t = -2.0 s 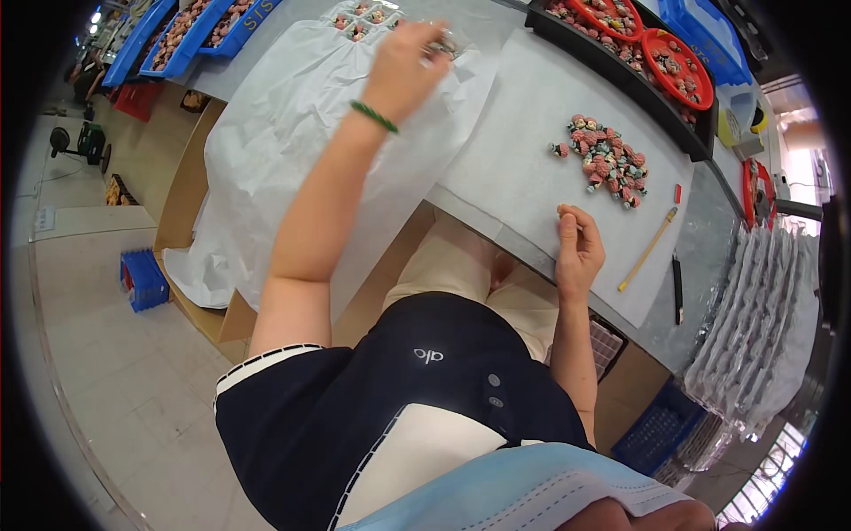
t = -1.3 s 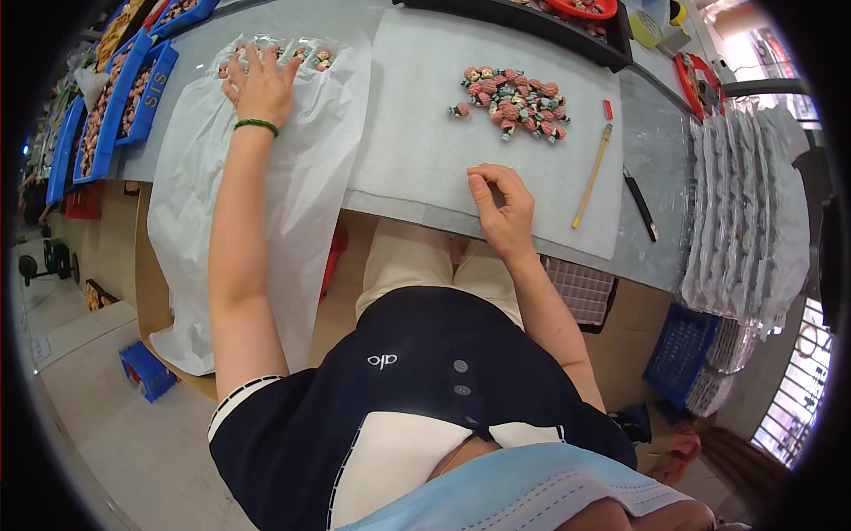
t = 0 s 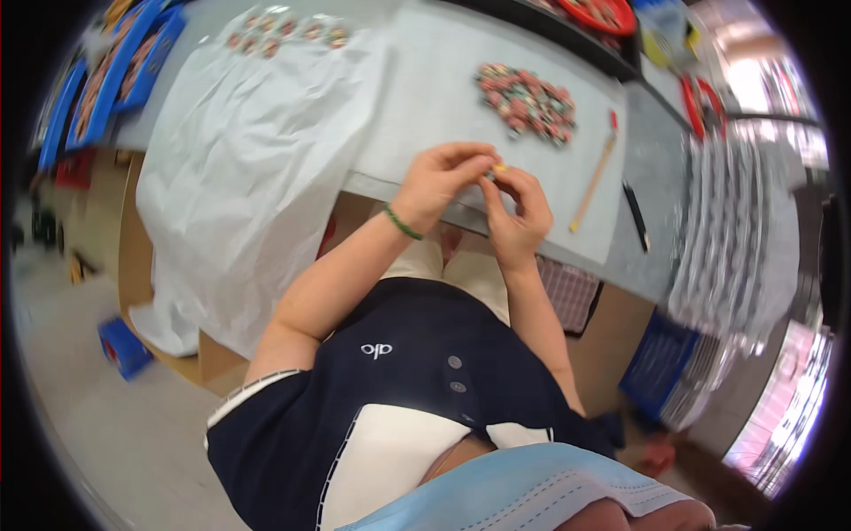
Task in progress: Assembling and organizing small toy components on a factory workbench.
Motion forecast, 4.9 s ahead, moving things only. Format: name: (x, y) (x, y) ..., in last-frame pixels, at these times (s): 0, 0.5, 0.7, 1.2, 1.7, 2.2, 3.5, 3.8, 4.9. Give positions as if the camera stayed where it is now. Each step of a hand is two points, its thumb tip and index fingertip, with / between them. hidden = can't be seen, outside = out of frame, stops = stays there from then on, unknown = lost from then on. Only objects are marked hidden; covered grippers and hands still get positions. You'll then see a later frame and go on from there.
small pink figurine: (493, 171) (529, 132) (525, 120) (519, 111) (499, 132) (469, 142) (474, 156) (475, 136) hidden
small pink figurine: hidden hidden hidden hidden hidden (544, 122) (498, 160) (497, 163) hidden
left hand: (487, 159)/(496, 152) (449, 151)/(458, 143) (433, 141)/(443, 133) (403, 145)/(416, 138) (445, 114)/(457, 108) (477, 120)/(490, 116) (486, 147)/(501, 138) (480, 139)/(489, 125) (336, 28)/(322, 15)
right hand: (491, 182)/(504, 168) (460, 179)/(471, 160) (440, 174)/(454, 153) (438, 167)/(453, 142) (496, 136)/(507, 111) (534, 128)/(547, 115) (504, 174)/(521, 155) (506, 169)/(513, 158) (488, 155)/(484, 153)

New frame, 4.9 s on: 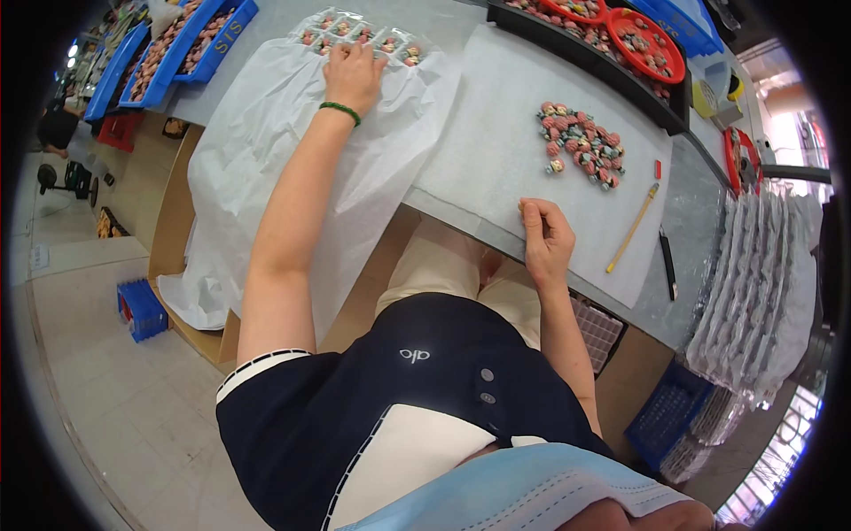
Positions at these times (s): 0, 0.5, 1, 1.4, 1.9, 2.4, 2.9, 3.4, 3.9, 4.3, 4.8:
yellow-handled brush: (633, 228) (633, 228) (633, 228) (633, 228) (633, 228) (633, 228) (630, 233) (627, 217) (618, 209) (600, 248) (628, 217)
small pink figurine: (555, 166) (562, 172) (538, 215) (544, 207) (546, 203) (538, 207) (551, 199) (547, 200) stops
left hand: (383, 64)/(370, 49) (429, 80)/(410, 48) (546, 199)/(550, 191) (539, 197)/(549, 187) (544, 195)/(552, 186) (540, 195)/(548, 189) (546, 190)/(557, 183) (542, 193)/(553, 186) (542, 195)/(551, 189) stops
right hand: (530, 206)/(526, 203) (561, 183)/(574, 170) (533, 219)/(546, 197) (546, 219)/(559, 204) (544, 218)/(567, 202) (574, 216)/(590, 201) (648, 212)/(654, 195) (592, 199)/(577, 197) (577, 193)/(572, 195) (575, 217)/(568, 217) (603, 202)/(587, 205)

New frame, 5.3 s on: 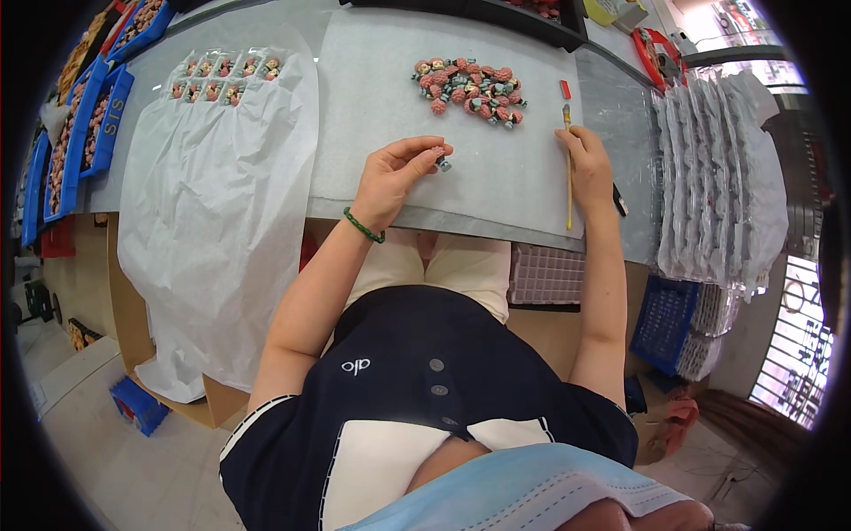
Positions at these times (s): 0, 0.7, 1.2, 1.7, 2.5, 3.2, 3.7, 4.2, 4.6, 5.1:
small pink figurine: (441, 161) (428, 164) (424, 170) (431, 180) (402, 175) hidden hidden hidden hidden hidden
small pink figurine: hidden (470, 129) (458, 171) (457, 177) (421, 170) hidden hidden hidden hidden hidden
small pink figurine: hidden hidden hidden hidden hidden (430, 100) (448, 104) (453, 173) (444, 173) (446, 174)
left hand: (433, 154)/(443, 141) (420, 139)/(444, 138) (447, 163)/(454, 157) (441, 172)/(455, 157) (414, 183)/(417, 149) (277, 97)/(248, 77) (340, 100)/(321, 67) (445, 167)/(459, 156) (432, 168)/(441, 157) (432, 167)/(445, 153)
right hand: (573, 149)/(565, 130) (478, 136)/(481, 123) (463, 182)/(467, 166) (462, 189)/(479, 165) (442, 164)/(434, 157) (437, 163)/(429, 159) (447, 113)/(449, 96) (471, 160)/(457, 148) (458, 181)/(451, 175) (444, 190)/(459, 177)

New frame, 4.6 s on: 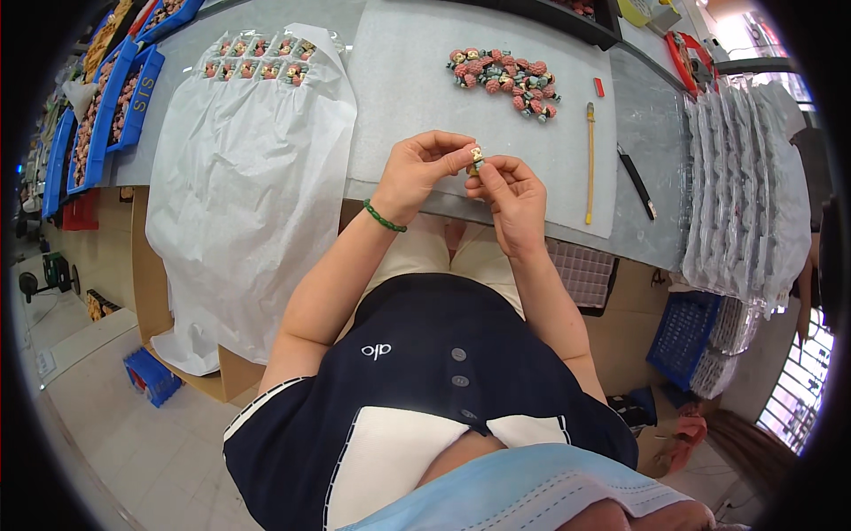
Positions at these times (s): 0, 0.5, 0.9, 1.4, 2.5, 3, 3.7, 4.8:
small pink figurine: (476, 158) (478, 159) (463, 155) (456, 150) (452, 158) (463, 155) (294, 99) hidden
small pink figurine: hidden hidden hidden (532, 104) (474, 163) (462, 174) (302, 93) hidden
left hand: (465, 152)/(473, 142) (464, 151)/(477, 138) (456, 142)/(470, 138) (447, 137)/(468, 130) (460, 157)/(476, 142) (455, 147)/(472, 130) (301, 106)/(299, 70) (216, 70)/(190, 60)
right hand: (489, 166)/(483, 161) (476, 175)/(491, 163) (512, 123)/(524, 108) (516, 109)/(524, 103) (477, 179)/(496, 150) (470, 170)/(474, 159) (438, 151)/(425, 151) (501, 147)/(505, 135)

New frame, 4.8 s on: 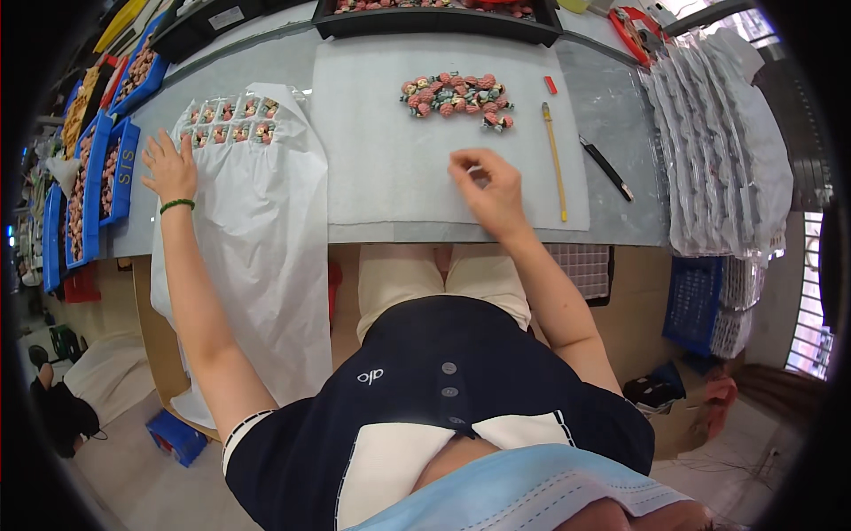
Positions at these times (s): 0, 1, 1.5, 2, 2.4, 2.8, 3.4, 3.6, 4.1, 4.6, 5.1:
small pink figurine: (491, 121) (440, 194) (439, 189) (415, 196) (417, 197) (419, 198) (422, 200) (422, 200) (421, 201) (418, 188) (416, 177)
small pink figurine: (505, 123) (505, 123) (505, 123) (487, 128) (434, 178) (431, 189) (430, 191) (430, 190) (429, 191) (430, 192) (430, 200)
left hand: (192, 139)/(166, 132) (430, 183)/(435, 174) (427, 187)/(435, 170) (414, 176)/(425, 166) (430, 167)/(440, 156) (432, 180)/(443, 170) (422, 172)/(441, 168) (422, 171)/(442, 168) (422, 172)/(441, 171) (429, 186)/(438, 170) (418, 179)/(425, 159)
right hand: (456, 168)/(457, 156) (444, 206)/(446, 187) (442, 204)/(448, 190) (476, 131)/(490, 117) (460, 173)/(446, 166) (451, 187)/(450, 176) (451, 192)/(445, 186) (452, 192)/(445, 186) (450, 193)/(443, 186) (450, 200)/(459, 179) (452, 194)/(457, 176)

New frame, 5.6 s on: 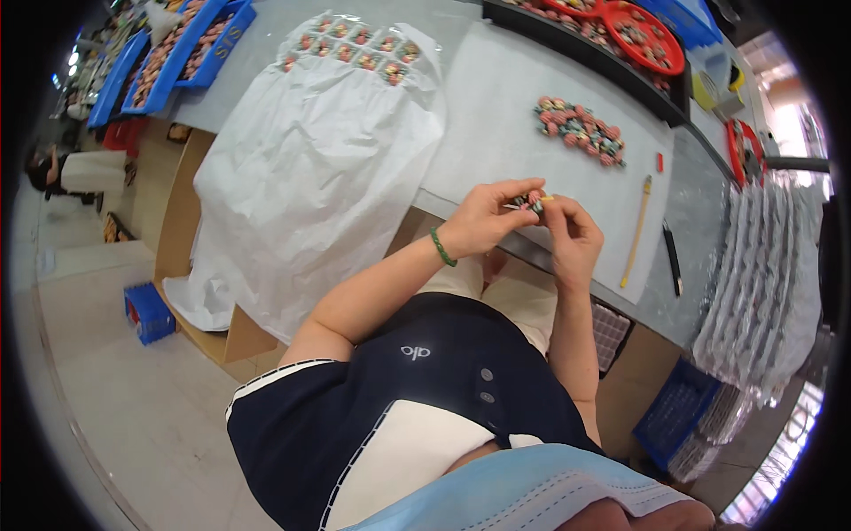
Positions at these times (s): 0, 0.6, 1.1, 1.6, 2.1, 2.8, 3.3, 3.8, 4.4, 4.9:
pile of pink figurines: (580, 130) (580, 130) (580, 130) (590, 143) (592, 151) stops
small pink figurine: hidden hidden hidden hidden (603, 181) (562, 201) (552, 209) (547, 200) stops
small pink figurine: hidden hidden hidden hidden hidden (593, 196) (593, 196) (593, 196) (563, 214) (560, 216)
left hand: (532, 213)/(542, 183) (309, 64)/(302, 60) (338, 71)/(311, 55) (538, 193)/(535, 136) (535, 172)/(549, 151) (551, 189)/(563, 179) (545, 196)/(557, 189) (540, 189)/(553, 181) (560, 204)/(565, 204) (554, 207)/(563, 200)
right hand: (550, 207)/(546, 200) (556, 201)/(555, 197) (559, 169)/(565, 160) (544, 134)/(550, 119) (591, 201)/(599, 182) (574, 219)/(574, 205) (554, 219)/(561, 210) (591, 202)/(607, 189) (570, 220)/(567, 210) (564, 226)/(570, 213)

